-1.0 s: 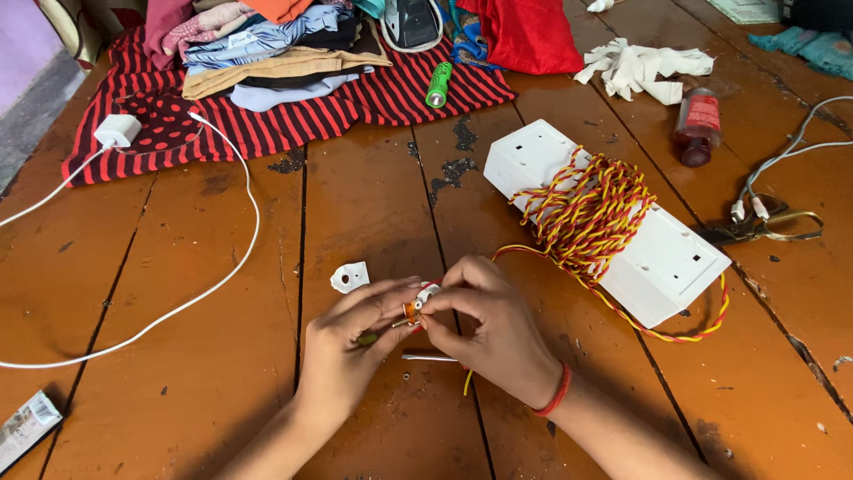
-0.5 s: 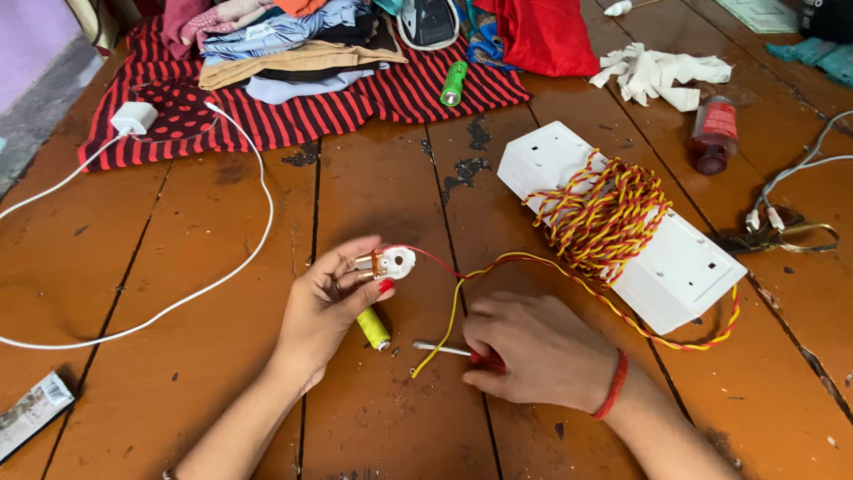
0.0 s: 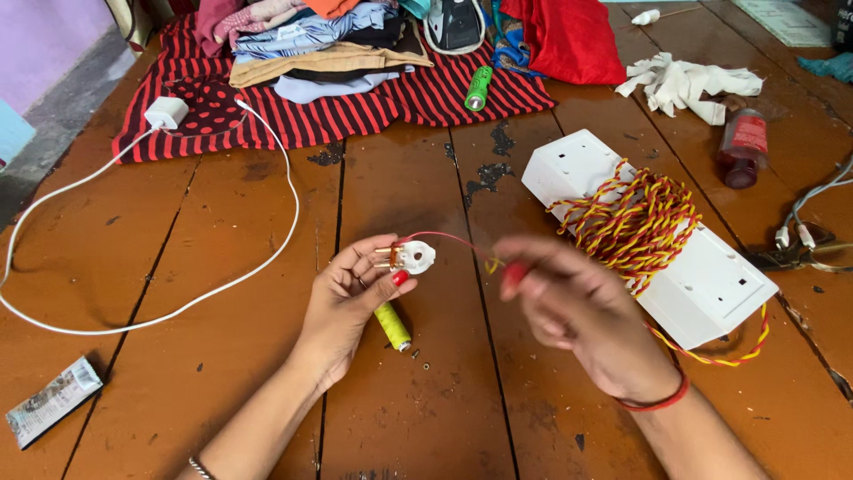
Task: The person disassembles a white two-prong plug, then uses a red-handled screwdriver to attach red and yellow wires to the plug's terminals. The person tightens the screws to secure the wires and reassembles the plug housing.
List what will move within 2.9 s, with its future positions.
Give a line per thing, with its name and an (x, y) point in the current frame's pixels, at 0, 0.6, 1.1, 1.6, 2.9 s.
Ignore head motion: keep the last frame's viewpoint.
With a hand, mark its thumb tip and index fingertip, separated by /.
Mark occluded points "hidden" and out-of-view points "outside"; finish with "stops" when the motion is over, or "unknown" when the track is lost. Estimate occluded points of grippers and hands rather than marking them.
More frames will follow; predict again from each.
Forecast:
white two-prong plug with attached wire: (412, 256) (416, 257) (424, 267) stops
red-handled screwdriver: (514, 275) (506, 278) (488, 298) (481, 297) (491, 295)
left hand: (395, 276)/(398, 240) (392, 270)/(401, 231) (399, 271)/(410, 226) (398, 270)/(406, 224) (401, 275)/(409, 231)
right hand: (535, 292)/(507, 257) (507, 291)/(496, 265) (487, 313)/(473, 286) (489, 295)/(465, 277) (484, 302)/(473, 281)

